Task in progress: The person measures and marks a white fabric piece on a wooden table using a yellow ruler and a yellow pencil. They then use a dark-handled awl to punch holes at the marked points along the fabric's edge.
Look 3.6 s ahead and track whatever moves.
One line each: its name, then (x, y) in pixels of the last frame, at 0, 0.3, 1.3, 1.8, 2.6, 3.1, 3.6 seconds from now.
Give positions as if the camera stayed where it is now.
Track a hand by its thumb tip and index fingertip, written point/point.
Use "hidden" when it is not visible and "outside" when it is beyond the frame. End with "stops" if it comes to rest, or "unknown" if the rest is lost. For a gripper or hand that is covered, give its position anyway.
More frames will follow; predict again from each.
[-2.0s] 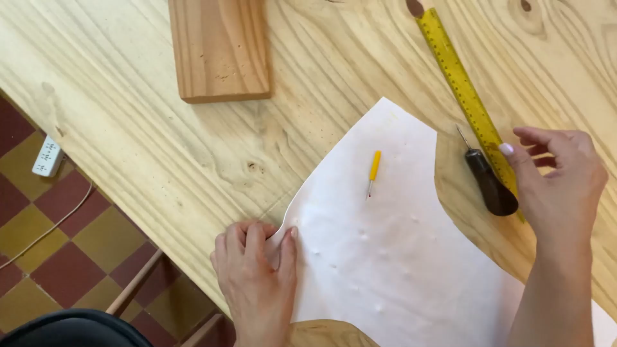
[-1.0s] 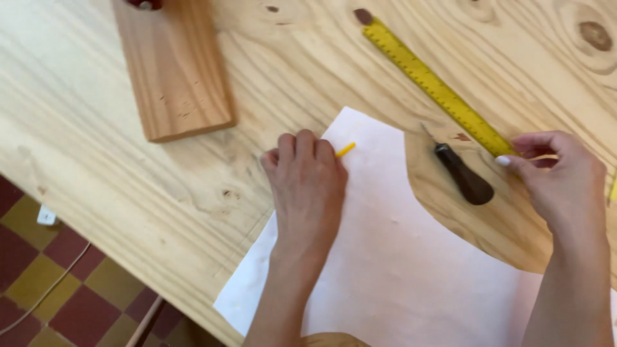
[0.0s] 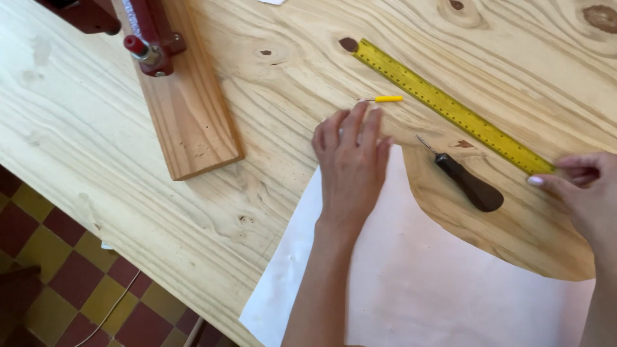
yellow ruler: (458, 114) (463, 115) hidden hidden (312, 227) (311, 191) (313, 193)
left hand: (387, 134)/(378, 112) (421, 107)/(384, 54) (399, 84)/(367, 36) (218, 242)/(229, 228) (307, 294)/(296, 269) (302, 284)/(290, 267) (302, 286)/(286, 264)

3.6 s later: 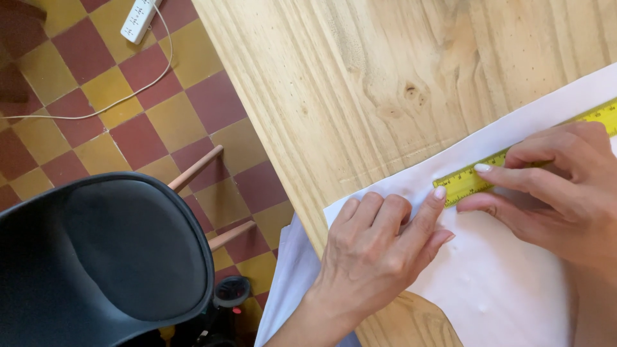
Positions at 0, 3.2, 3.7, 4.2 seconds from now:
yellow ruler: (578, 125) (559, 149) (548, 154) (531, 158)
left hand: (452, 231)/(438, 192) (437, 216)/(437, 195) (437, 217)/(435, 196) (439, 221)/(435, 196)

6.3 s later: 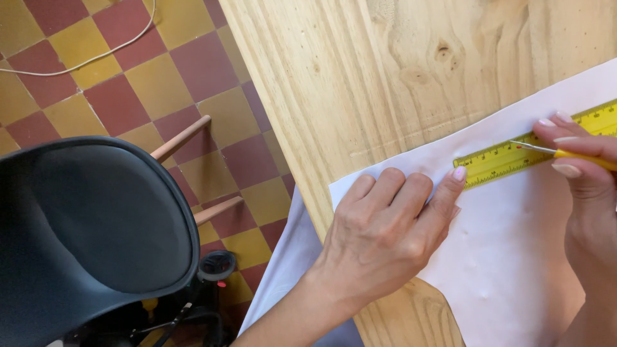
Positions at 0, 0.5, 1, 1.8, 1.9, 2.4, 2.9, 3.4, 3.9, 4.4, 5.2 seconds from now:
yellow ruler: (540, 143) (529, 145) (524, 145) (526, 147) (527, 147) (563, 105) outside outside stops
yellow-handled seam ripper: (567, 155) (546, 152) (540, 151) (537, 149) (536, 149) (532, 147) (538, 150) (577, 185) (559, 178) (589, 199) hidden
white fabric piece: (511, 222) (511, 222) (511, 222) (511, 222) (511, 222) (511, 222) (511, 222) (529, 231) (561, 249) (583, 267) (581, 312)
left hand: (456, 201)/(456, 172) (457, 197)/(455, 170) (456, 196)/(455, 169) (462, 199)/(457, 174) (463, 192)/(445, 196) (440, 145)/(456, 151) (557, 78)/(586, 97) (478, 150)/(473, 150) (518, 177)/(514, 173) (550, 183)/(545, 175) (545, 198)/(545, 192)
right hand: (577, 152)/(565, 147) (557, 150)/(547, 139) (555, 152)/(547, 141) (561, 150)/(554, 142) (559, 149)/(551, 143) (538, 150)/(543, 140) (531, 151)/(536, 139) (527, 162)/(525, 165) (541, 177)/(533, 178) (558, 194)/(546, 200) (558, 189)/(537, 195)

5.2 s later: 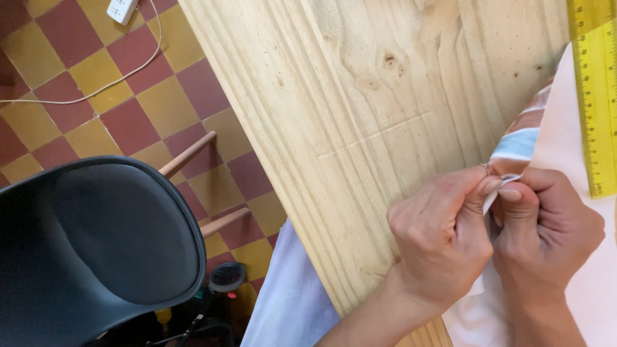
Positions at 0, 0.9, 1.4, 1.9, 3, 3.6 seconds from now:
yellow-handled seam ripper: hidden (521, 186) (535, 155) stops
dark-handled awl: hidden hidden hidden (528, 227) (525, 225) (500, 231)
white fabric piece: (490, 275) (486, 230) (498, 214) (488, 224) (480, 235) (526, 199)
left hand: (482, 181)/(485, 176) (443, 165)/(439, 185) (426, 152)/(433, 177) (428, 155)/(436, 161) (452, 170)/(454, 170) (476, 164)/(465, 195)
right hand: (514, 175)/(501, 184) (515, 180)/(515, 180) unknown

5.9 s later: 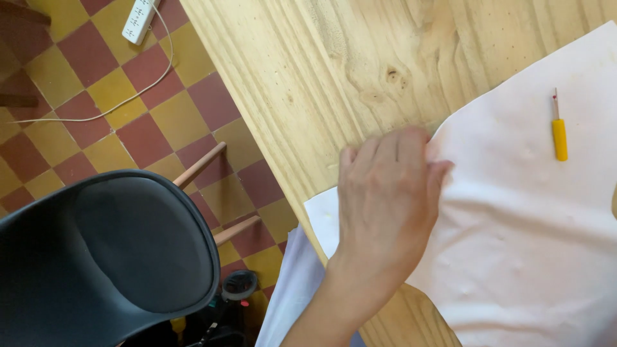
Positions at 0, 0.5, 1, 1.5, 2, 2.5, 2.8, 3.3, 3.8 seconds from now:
yellow ruler: (588, 84) (588, 84) (588, 84) (588, 84) outside outside outside outside outside
yellow-handled seam ripper: (559, 130) (559, 130) (559, 130) (559, 130) (559, 130) (559, 130) (569, 108) (563, 134) (549, 131)
white fabric piece: (506, 212) (521, 199) (532, 205) (549, 216) (606, 199) stops
left hand: (444, 162)/(421, 153) (528, 222)/(509, 144) (536, 221)/(526, 138) (527, 228)/(527, 143) (544, 211)/(561, 130) outside/(555, 113) (598, 108)/(603, 105) outside outside

